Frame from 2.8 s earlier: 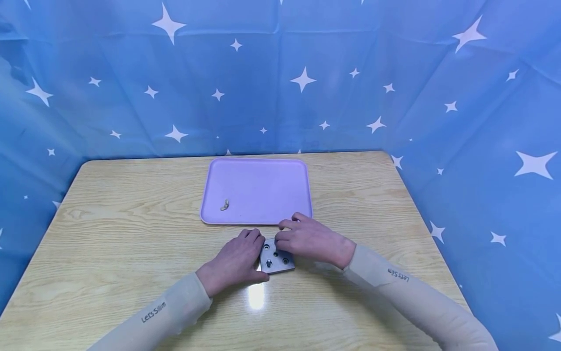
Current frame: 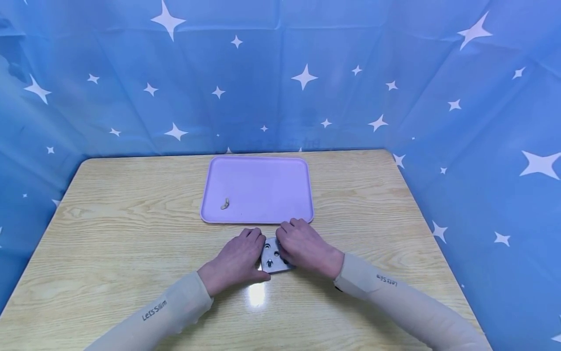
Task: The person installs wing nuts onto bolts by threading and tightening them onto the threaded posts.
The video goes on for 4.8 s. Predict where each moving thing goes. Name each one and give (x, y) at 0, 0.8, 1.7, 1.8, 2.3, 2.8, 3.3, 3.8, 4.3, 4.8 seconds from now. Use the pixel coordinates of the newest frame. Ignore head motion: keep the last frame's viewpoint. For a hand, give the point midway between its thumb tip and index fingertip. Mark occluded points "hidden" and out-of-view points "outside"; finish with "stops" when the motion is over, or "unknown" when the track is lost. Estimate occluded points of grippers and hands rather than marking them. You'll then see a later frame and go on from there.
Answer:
square metal plate with bolts: (275, 255) (275, 255) (276, 255) (276, 255) (277, 255) (272, 249) (271, 250) (268, 250) stops
metal wing nut: hidden hidden (282, 242) (283, 242) (283, 242) (269, 236) (263, 241) (258, 241) stops
left hand: (272, 264) (271, 264) (271, 264) (270, 262) (267, 258) (260, 265) (262, 253) (265, 257) (262, 254) (259, 247)
right hand: (288, 242) (288, 243) (286, 243) (291, 247) (302, 260) (299, 243) (294, 248) (290, 254) (288, 254) (289, 236)

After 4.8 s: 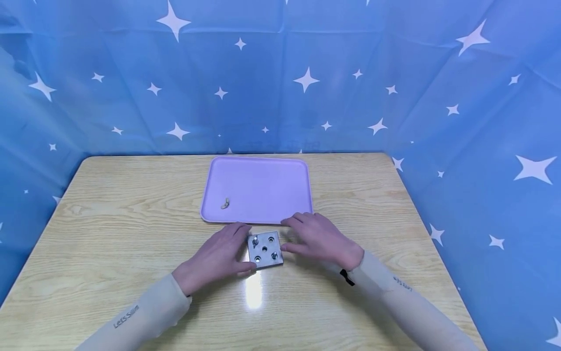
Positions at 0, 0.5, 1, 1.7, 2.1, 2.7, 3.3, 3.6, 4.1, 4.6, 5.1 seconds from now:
metal wing nut: (226, 203) (226, 203) (226, 203) (228, 203) (229, 204) (256, 197) (277, 212) (278, 223) (279, 247) (276, 253) (276, 253)
left hand: (259, 246) (221, 215) (206, 212) (207, 212) (209, 213) (226, 216) (247, 229) (254, 244) (261, 255) stops
right hand: (289, 236) (265, 207) (231, 201) (234, 204) (236, 202) (258, 197) (280, 217) (283, 229) (287, 250) (282, 257) (280, 256)

